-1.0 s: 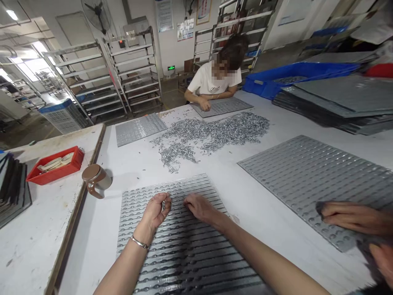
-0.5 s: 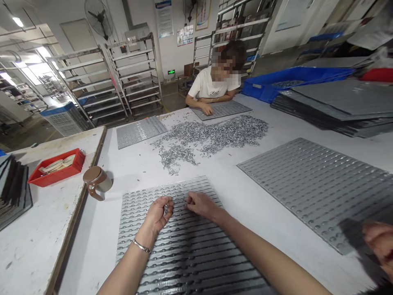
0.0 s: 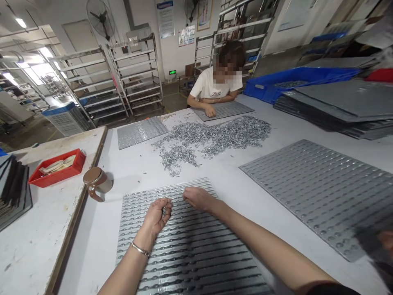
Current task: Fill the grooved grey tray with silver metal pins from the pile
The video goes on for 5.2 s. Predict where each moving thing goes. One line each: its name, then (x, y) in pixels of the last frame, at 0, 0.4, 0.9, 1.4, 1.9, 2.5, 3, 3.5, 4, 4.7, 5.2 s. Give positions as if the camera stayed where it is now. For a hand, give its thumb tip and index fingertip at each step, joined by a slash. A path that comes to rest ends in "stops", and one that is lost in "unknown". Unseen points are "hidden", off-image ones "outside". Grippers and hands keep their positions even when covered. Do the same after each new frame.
handful of silver metal pins: (164, 211) (164, 210) (166, 209) (160, 206) (163, 212) (163, 220) (181, 221) (172, 221) (181, 222) (195, 251) (184, 256)
left hand: (168, 199)/(169, 200) (169, 198)/(169, 199) (168, 197)/(168, 197) (162, 198)/(162, 196) (165, 201)/(166, 200) (172, 208)/(169, 209) (187, 213)/(183, 218) (177, 212)/(175, 213) (185, 229)/(187, 213) (205, 262)/(205, 245) (191, 246)/(189, 246)
right hand: (186, 198)/(185, 201) (186, 198)/(184, 199) (186, 194)/(186, 196) (186, 186)/(185, 189) (195, 206)/(193, 209) (191, 215)/(188, 217) (189, 213)/(190, 218) (195, 219)/(193, 222) (191, 215)/(190, 217) (205, 257)/(199, 260) (200, 228)/(202, 236)

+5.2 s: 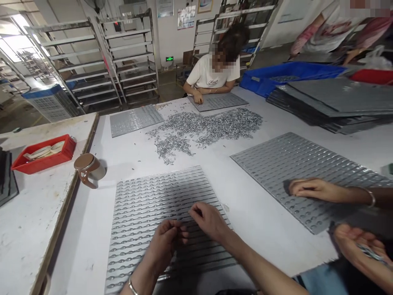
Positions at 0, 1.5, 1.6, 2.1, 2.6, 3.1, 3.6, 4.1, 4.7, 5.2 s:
handful of silver metal pins: (176, 234) (162, 218) (161, 218) (184, 227) (183, 236) (170, 239) (181, 236) (172, 234) (184, 239) (184, 243)
left hand: (183, 226)/(181, 226) (173, 214)/(171, 216) (173, 214)/(172, 216) (178, 216)/(191, 220) (190, 232)/(188, 242) (174, 224)/(172, 230) (190, 234)/(185, 237) (179, 226)/(177, 233) (174, 222)/(188, 225) (191, 238)/(189, 251)
right hand: (191, 211)/(193, 217) (190, 211)/(189, 216) (190, 211)/(189, 214) (190, 234)/(186, 238) (193, 234)/(191, 236) (190, 216)/(189, 220) (191, 235)/(194, 242) (193, 219)/(193, 225) (191, 251)/(186, 253) (198, 238)/(196, 242)

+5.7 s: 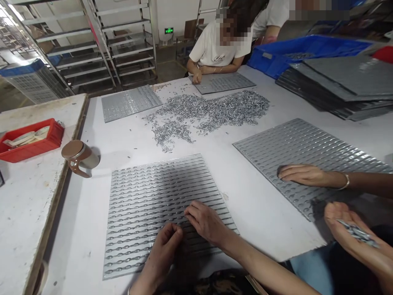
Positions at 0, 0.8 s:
left hand: (182, 227)/(182, 237) (165, 220)/(172, 219)
right hand: (189, 213)/(186, 219) (196, 223)/(192, 225)

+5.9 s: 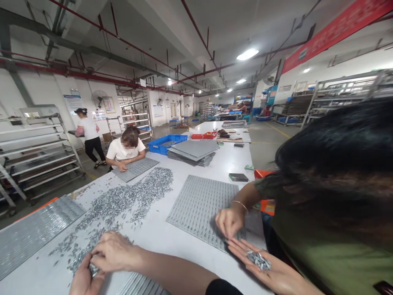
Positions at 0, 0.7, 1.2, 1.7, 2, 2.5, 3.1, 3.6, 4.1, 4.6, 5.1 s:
right hand: (91, 264)/(91, 258) outside unknown

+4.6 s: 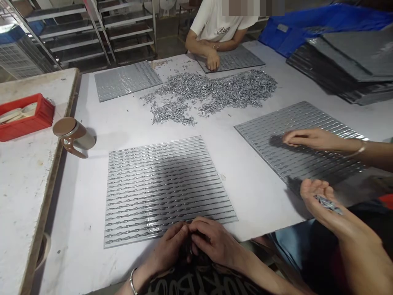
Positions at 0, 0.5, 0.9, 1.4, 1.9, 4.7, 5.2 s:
handful of silver metal pins: (186, 236) (183, 235) (177, 234) (157, 225) (175, 233) hidden hidden
left hand: (189, 227)/(196, 238) (192, 230)/(191, 245) (183, 224)/(184, 229) (165, 220)/(165, 219) (189, 234)/(183, 237) unknown
right hand: (194, 234)/(189, 236) (196, 237)/(193, 239) (197, 217)/(195, 219) (192, 211)/(194, 212) (192, 230)/(193, 236) (270, 118)/(276, 130) (267, 135)/(271, 132)

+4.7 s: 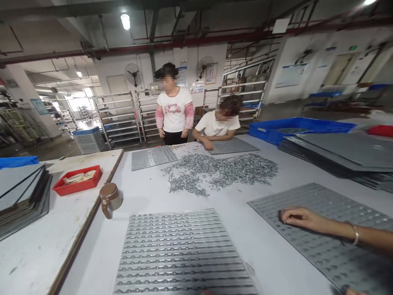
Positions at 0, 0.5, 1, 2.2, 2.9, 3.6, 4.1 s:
handful of silver metal pins: hidden hidden hidden outside (182, 227) (179, 220) (183, 220)
right hand: (280, 202)/(294, 215) (288, 220)/(292, 216) outside outside (198, 213)/(198, 218) (227, 209)/(220, 217) (194, 208)/(193, 215)

